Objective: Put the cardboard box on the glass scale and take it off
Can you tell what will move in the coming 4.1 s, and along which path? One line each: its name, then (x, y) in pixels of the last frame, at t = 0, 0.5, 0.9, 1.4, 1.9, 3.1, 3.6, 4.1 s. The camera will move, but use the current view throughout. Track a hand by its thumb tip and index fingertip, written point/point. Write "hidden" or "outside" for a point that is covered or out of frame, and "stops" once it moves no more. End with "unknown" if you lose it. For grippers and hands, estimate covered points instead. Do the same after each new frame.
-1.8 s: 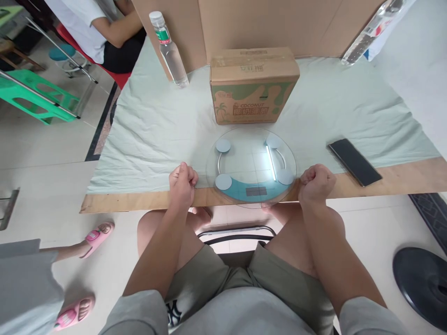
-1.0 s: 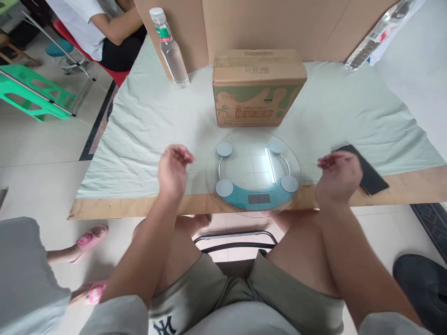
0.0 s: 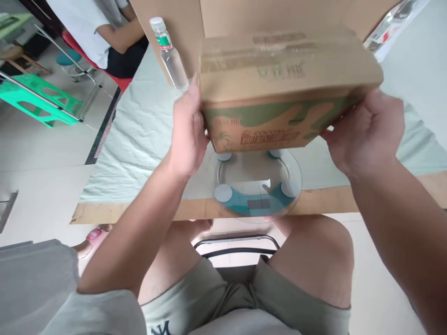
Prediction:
brown cardboard box with green print: (283, 91) (275, 160) (275, 156) (270, 150) (270, 150) hidden (253, 85) (254, 89)
left hand: (204, 66)/(235, 67) (200, 196)/(229, 155) (209, 200)/(232, 165) unknown
right hand: (357, 96)/(332, 100) (349, 185)/(328, 172) (350, 188)/(323, 173) (344, 173)/(315, 171) (346, 179)/(333, 182) unknown

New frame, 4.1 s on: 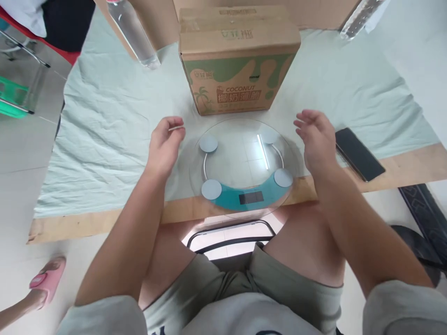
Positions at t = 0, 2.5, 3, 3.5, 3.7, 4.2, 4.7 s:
brown cardboard box with green print: (238, 60) (283, 43) (272, 147) stops
left hand: (185, 127)/(183, 121) (217, 114)/(200, 44) (221, 229)/(208, 150) (172, 192)/(179, 156) (171, 175)/(180, 149) (177, 181)/(186, 140) (173, 268)/(200, 165)
right hand: (297, 127)/(299, 113) (328, 116)/(345, 49) (330, 199)/(332, 154) (348, 197)/(350, 175) (314, 207)/(308, 201) (349, 146)/(321, 148) (351, 179)/(327, 166)

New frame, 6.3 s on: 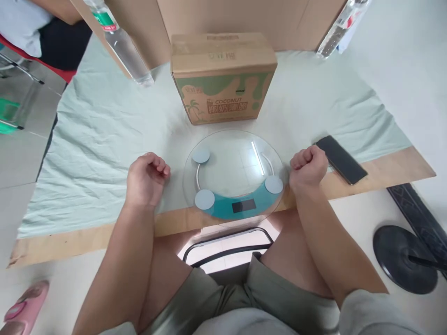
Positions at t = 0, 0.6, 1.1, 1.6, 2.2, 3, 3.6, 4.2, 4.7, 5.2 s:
brown cardboard box with green print: (223, 76) (223, 76) (223, 76) (223, 72) (241, 76) (252, 157) (250, 150) stops
left hand: (159, 154)/(153, 165) (158, 166)/(139, 181) (153, 144)/(145, 163) (191, 104)/(181, 72) (179, 129)/(161, 64) (196, 228)/(183, 187) (155, 181)/(161, 177) (179, 202)/(185, 182) (182, 209)/(186, 184) (179, 232)/(182, 185)
right hand: (310, 143)/(308, 163) (319, 144)/(319, 163) (310, 139)/(306, 150) (254, 101)/(259, 72) (301, 114)/(308, 65) (303, 192)/(311, 170) (341, 163)/(323, 170) (313, 170)/(310, 182) (302, 167)/(296, 180) (304, 172)/(295, 176)

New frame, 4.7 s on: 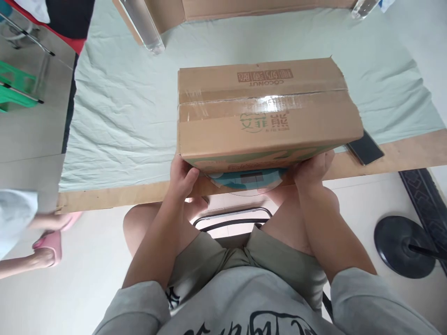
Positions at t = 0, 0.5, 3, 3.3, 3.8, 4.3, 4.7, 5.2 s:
brown cardboard box with green print: (264, 115) (264, 112) (239, 25) stops
left hand: (194, 172)/(197, 151) (193, 186)/(195, 148) (188, 69)/(189, 77) (190, 154)/(174, 169) (198, 157)/(183, 168) (197, 156)/(183, 167) (197, 155)/(184, 167) (184, 142)/(172, 153)
right hand: (315, 139)/(306, 155) (316, 142)/(306, 149) (284, 75)/(287, 73) (303, 141)/(310, 157) (309, 124)/(315, 136) (303, 116)/(313, 117) (303, 116)/(310, 117) (308, 108)/(316, 111)

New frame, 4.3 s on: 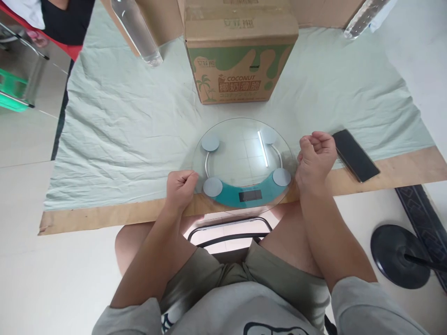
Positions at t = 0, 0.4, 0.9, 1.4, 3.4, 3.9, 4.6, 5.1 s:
brown cardboard box with green print: (239, 45) (239, 45) (239, 45) (238, 56) (264, 133) (264, 133) (273, 133) (238, 51)
left hand: (196, 175)/(180, 187) (196, 174)/(182, 187) (182, 161)/(170, 173) (200, 86)/(195, 48) (178, 156)/(186, 146) (193, 164)/(194, 159) (207, 231)/(207, 163) (192, 37)/(191, 42)
right hand: (302, 136)/(312, 136) (303, 137)/(309, 136) (308, 129)/(315, 131) (268, 86)/(275, 57) (322, 155)/(314, 165) (311, 154)/(303, 168) (339, 177)/(316, 159) (281, 68)/(277, 55)

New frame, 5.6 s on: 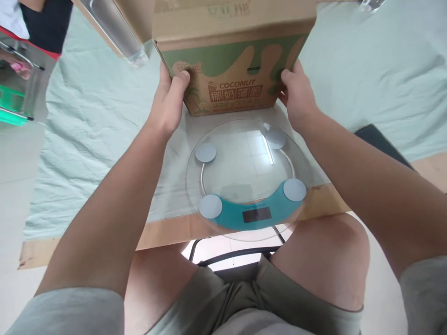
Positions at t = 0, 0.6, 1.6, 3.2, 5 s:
brown cardboard box with green print: (233, 48) (233, 39) (233, 39) (291, 81) (275, 131)
left hand: (180, 64)/(173, 61) (163, 201)/(148, 219) (173, 200)/(156, 215) unknown
right hand: (279, 74)/(276, 55) (359, 168)/(339, 193) (344, 151)/(337, 173) (359, 168)/(394, 98) (340, 167)/(332, 178)

